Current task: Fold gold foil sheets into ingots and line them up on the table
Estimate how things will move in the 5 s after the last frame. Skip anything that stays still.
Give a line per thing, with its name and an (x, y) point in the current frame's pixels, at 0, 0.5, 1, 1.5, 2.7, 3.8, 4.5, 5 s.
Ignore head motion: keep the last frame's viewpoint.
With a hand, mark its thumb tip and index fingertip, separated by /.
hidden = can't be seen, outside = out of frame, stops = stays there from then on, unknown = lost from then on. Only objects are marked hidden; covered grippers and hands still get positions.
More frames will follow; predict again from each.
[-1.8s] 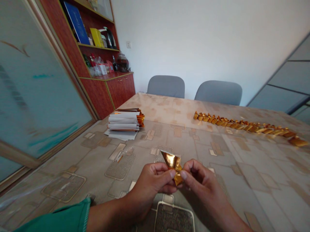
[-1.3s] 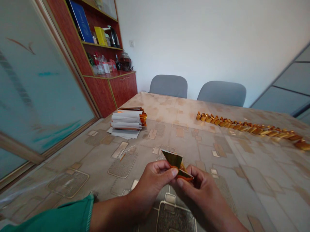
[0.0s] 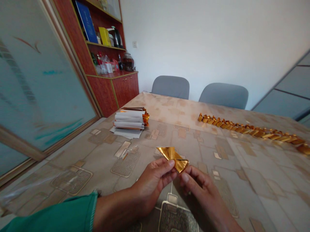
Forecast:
folded gold foil ingot: (175, 159) (177, 162) (178, 162) (178, 162) (187, 193) (191, 195) (180, 178) (178, 173)
left hand: (178, 161)/(175, 164) (182, 166)/(180, 170) (184, 167)/(179, 171) (182, 166)/(179, 171) (190, 190)/(187, 197) (195, 188)/(182, 186) (180, 174)/(172, 172) (183, 172)/(169, 169)
right hand: (182, 174)/(181, 182) (181, 176)/(177, 183) (185, 171)/(182, 181) (183, 173)/(180, 181) (191, 186)/(182, 186) (187, 173)/(189, 187) (181, 191)/(173, 188) (183, 191)/(173, 187)

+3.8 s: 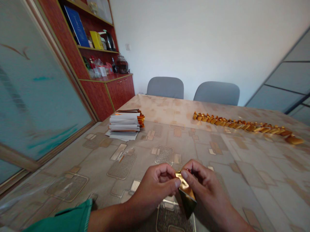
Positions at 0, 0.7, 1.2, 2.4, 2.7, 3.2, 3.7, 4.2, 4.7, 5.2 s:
folded gold foil ingot: (185, 191) (174, 175) (173, 170) (176, 169) (178, 169) (179, 169) (176, 167) (175, 167) (177, 170) (175, 170)
left hand: (188, 184)/(177, 183) (175, 171)/(167, 170) (176, 169)/(164, 168) (179, 169)/(171, 171) (182, 173)/(173, 175) (182, 173)/(173, 175) (178, 167)/(170, 172) (179, 170)/(170, 172) (182, 173)/(175, 174) (180, 171)/(174, 174)
right hand: (181, 170)/(184, 183) (176, 188)/(168, 185) (178, 188)/(169, 185) (178, 173)/(182, 179) (179, 173)/(184, 180) (175, 175)/(183, 185) (180, 174)/(182, 179) (179, 174)/(182, 179) (178, 174)/(182, 176) (179, 172)/(183, 182)

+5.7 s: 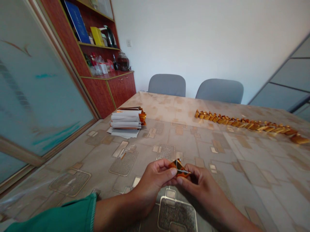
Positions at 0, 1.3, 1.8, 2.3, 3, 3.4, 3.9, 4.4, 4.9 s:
folded gold foil ingot: (180, 169) (179, 168) (180, 167) (180, 170) (181, 162) (180, 161) (185, 167) (186, 176) (187, 183)
left hand: (182, 170)/(175, 171) (181, 169)/(172, 166) (179, 161)/(176, 165) (183, 168)/(174, 170) (176, 161)/(171, 161) (179, 164)/(172, 167) (184, 170)/(175, 171) (182, 169)/(175, 174) (184, 178)/(175, 181)
right hand: (174, 178)/(178, 183) (182, 170)/(185, 181) (182, 166)/(185, 178) (180, 172)/(186, 184) (186, 164)/(188, 174) (184, 167)/(186, 177) (179, 173)/(186, 181) (194, 162)/(184, 175) (190, 173)/(193, 194)

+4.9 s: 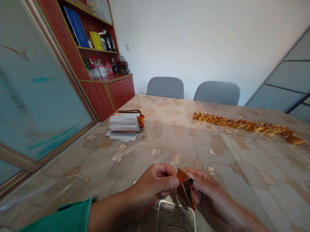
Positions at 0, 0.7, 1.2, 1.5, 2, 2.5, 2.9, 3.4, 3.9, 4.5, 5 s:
folded gold foil ingot: (186, 186) (188, 192) (187, 197) (187, 196) (190, 202) (187, 203) (183, 197) (182, 195) (179, 192) (183, 187) (182, 192)
left hand: (182, 181)/(174, 184) (185, 188)/(176, 188) (185, 191)/(178, 193) (184, 189)/(179, 191) (184, 194)/(174, 197) (185, 196)/(181, 196) (183, 192)/(176, 187) (184, 186)/(174, 180) (180, 178)/(173, 179) (178, 175)/(178, 172) (178, 175)/(177, 176)
right hand: (188, 176)/(192, 196) (186, 179)/(184, 192) (191, 185)/(187, 198) (194, 182)/(185, 192) (198, 196)/(190, 197) (192, 195)/(188, 197) (189, 186)/(185, 192) (186, 182)/(184, 192) (184, 182)/(184, 197) (190, 179)/(178, 181) (187, 183)/(179, 190)

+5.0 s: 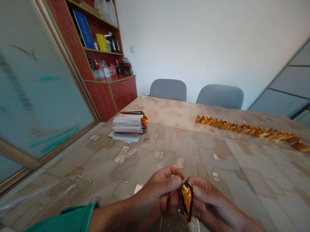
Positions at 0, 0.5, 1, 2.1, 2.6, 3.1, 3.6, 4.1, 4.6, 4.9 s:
folded gold foil ingot: (186, 198) (187, 200) (187, 199) (186, 199) (183, 197) (181, 196) (190, 174) (184, 180) (188, 195) (189, 191)
left hand: (183, 180)/(182, 181) (183, 188)/(182, 185) (182, 187)/(181, 186) (188, 187)/(183, 180) (189, 195)/(183, 181) (187, 190)/(181, 179) (188, 192)/(185, 175) (181, 180)/(182, 174) (181, 180)/(180, 170) (183, 178)/(184, 177)
right hand: (193, 189)/(184, 196) (193, 191)/(191, 198) (192, 186)/(191, 199) (190, 184)/(188, 198) (187, 185)/(183, 194) (185, 186)/(179, 189) (199, 177)/(196, 180) (191, 198)/(181, 185) (195, 187)/(185, 190) (194, 184)/(184, 188)

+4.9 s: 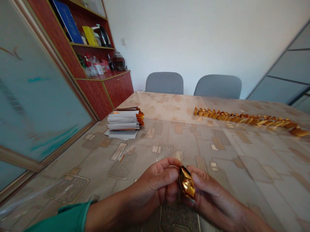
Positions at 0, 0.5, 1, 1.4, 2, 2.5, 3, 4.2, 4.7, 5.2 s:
folded gold foil ingot: (187, 184) (184, 192) (182, 183) (178, 182) (177, 178) (178, 179) (179, 176) (181, 175) (180, 177) (177, 177)
left hand: (180, 172)/(181, 171) (180, 180)/(179, 171) (182, 177)/(180, 165) (185, 176)/(180, 168) (182, 171)/(178, 166) (183, 170)/(179, 168) (179, 165)/(179, 167) (178, 170)/(180, 167) (179, 172)/(180, 167) (182, 176)/(179, 170)
right hand: (191, 177)/(182, 181) (192, 182)/(180, 182) (188, 176)/(184, 187) (184, 178)/(178, 184) (184, 176)/(181, 186) (184, 176)/(189, 191) (187, 174)/(182, 180) (188, 172)/(188, 183) (187, 174)/(190, 187) (184, 174)/(186, 187)

